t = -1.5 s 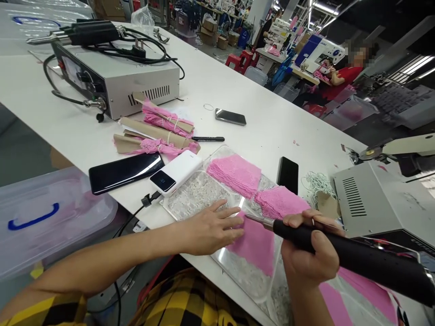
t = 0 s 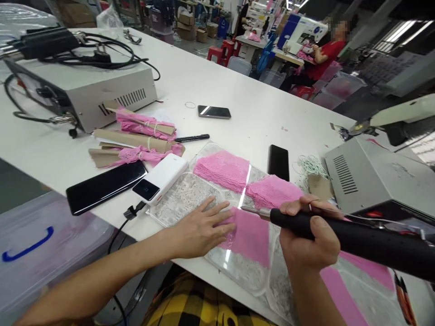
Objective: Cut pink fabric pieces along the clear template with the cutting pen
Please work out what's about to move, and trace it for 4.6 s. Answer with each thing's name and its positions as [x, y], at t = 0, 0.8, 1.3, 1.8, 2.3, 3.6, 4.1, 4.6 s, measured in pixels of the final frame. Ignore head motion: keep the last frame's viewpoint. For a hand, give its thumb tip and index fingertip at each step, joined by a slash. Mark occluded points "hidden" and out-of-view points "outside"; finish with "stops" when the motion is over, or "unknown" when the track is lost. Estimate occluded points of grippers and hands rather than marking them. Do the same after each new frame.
black cutting pen with metal tip: [347, 235] [400, 262] [396, 256] [414, 267] [411, 273] [409, 273] [415, 275] [425, 275]
left hand: [225, 238]/[235, 227] [260, 257]/[267, 242] [262, 257]/[267, 243] [263, 261]/[268, 245] [263, 264]/[269, 245] [260, 277]/[270, 257] [261, 276]/[271, 257] [263, 290]/[269, 268]
right hand: [311, 219]/[314, 208] [352, 236]/[353, 227] [350, 234]/[351, 229] [365, 242]/[365, 232] [366, 251]/[363, 241] [367, 255]/[362, 243] [361, 250]/[357, 243] [377, 259]/[366, 246]

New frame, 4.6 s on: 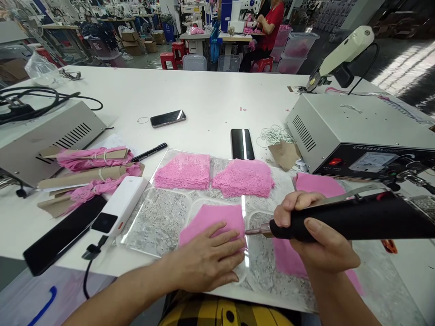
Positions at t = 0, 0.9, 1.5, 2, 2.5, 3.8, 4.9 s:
black cutting pen with metal tip: [343, 220] [333, 224] [307, 213] [305, 213] [303, 211] [260, 214] [246, 219]
left hand: [240, 281]/[246, 256] [238, 281]/[241, 255] [206, 243]/[213, 221] [208, 247]/[214, 221] [206, 246]/[211, 220] [182, 279]/[191, 252] [178, 286]/[189, 258]
right hand: [307, 218]/[299, 208] [308, 217]/[299, 209] [276, 204]/[275, 195] [274, 204]/[276, 197] [274, 202]/[275, 194] [238, 207]/[240, 198] [228, 214]/[230, 207]

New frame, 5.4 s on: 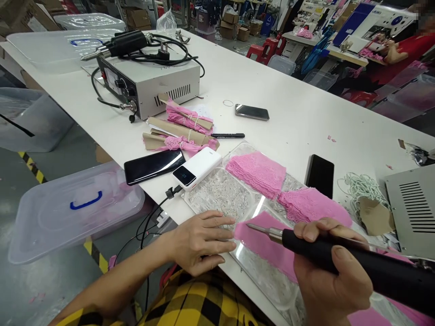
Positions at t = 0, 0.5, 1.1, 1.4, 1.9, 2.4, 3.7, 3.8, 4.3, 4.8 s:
black cutting pen with metal tip: [350, 264] [342, 262] outside outside outside hidden outside outside hidden hidden
left hand: [225, 261]/[237, 249] [226, 258]/[238, 248] [227, 238]/[250, 242] [329, 303]/[341, 307] [349, 320]/[353, 304] [343, 311]/[353, 303] [339, 315]/[349, 301] [341, 316]/[349, 300] [347, 318]/[349, 297] [348, 315]/[347, 295]
right hand: [332, 247]/[333, 238] [314, 242]/[317, 238] outside outside outside outside outside outside outside outside

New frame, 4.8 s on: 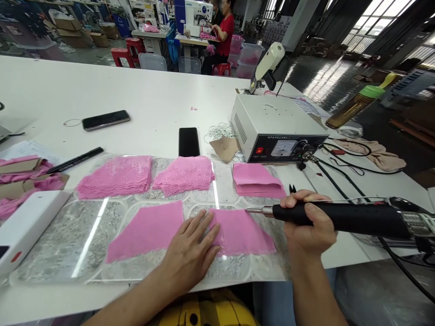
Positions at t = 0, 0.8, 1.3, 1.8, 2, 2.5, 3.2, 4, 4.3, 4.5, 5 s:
black cutting pen with metal tip: [336, 216] [396, 279] [401, 276] [394, 271] [391, 270] [366, 256] [355, 248] [339, 236] [326, 228] [316, 226] [308, 222]
left hand: [217, 242]/[220, 226] [258, 277]/[260, 254] [282, 291]/[281, 262] [281, 291]/[281, 264] [281, 294]/[282, 265] [281, 297]/[281, 266] [283, 298]/[281, 268] [284, 300]/[281, 269] [284, 302]/[282, 269] [285, 301]/[281, 270] [285, 303]/[281, 273]
right hand: [306, 208]/[307, 205] [392, 273]/[386, 263] [384, 267]/[382, 256] [375, 262]/[375, 251] [374, 261]/[370, 253] [360, 252]/[360, 243] [344, 245]/[343, 237] [328, 234]/[329, 227] [312, 219]/[315, 214] [294, 215]/[299, 210] [288, 214]/[294, 210]

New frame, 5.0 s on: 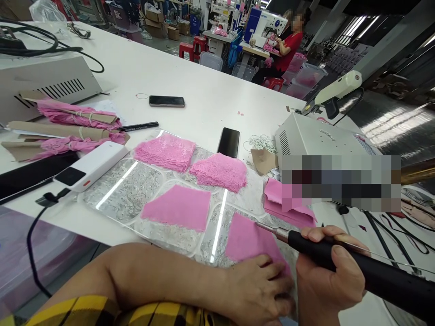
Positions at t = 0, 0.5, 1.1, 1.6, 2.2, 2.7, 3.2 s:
black cutting pen with metal tip: [353, 265] [338, 254] [318, 252] [330, 255] [331, 262] [315, 256] [314, 253]
left hand: outside/[289, 302] outside/[281, 306] [287, 321]/[281, 308] [242, 258]/[241, 246] [227, 257]/[235, 236] stops
right hand: [329, 247]/[337, 246] [310, 235]/[318, 234] [297, 240]/[302, 234] [317, 243]/[325, 237] [322, 252]/[322, 243] [298, 243]/[302, 234] [299, 243]/[301, 232]

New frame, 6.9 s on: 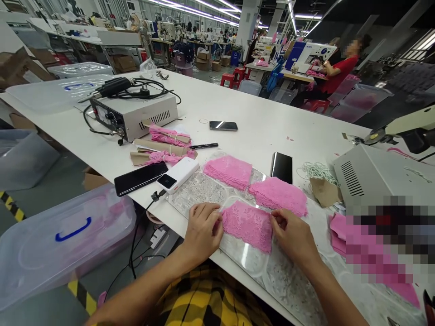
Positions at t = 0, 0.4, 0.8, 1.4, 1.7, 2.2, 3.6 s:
pink lace fabric piece: [247, 225] [244, 223] [251, 213] [228, 167] hidden hidden hidden
pink lace fabric piece: hidden hidden hidden hidden [272, 193] [275, 191] [245, 221]
left hand: [218, 221]/[221, 222] [218, 226]/[222, 221] [225, 192]/[224, 197] [209, 161]/[210, 164] [233, 177]/[234, 178] [265, 189]/[267, 184] [253, 193]/[253, 192]
right hand: [271, 217]/[270, 218] [266, 246]/[262, 241] [273, 215]/[277, 226] [244, 180]/[241, 182] [283, 186]/[278, 188] [286, 199]/[282, 197] [278, 200]/[276, 199]

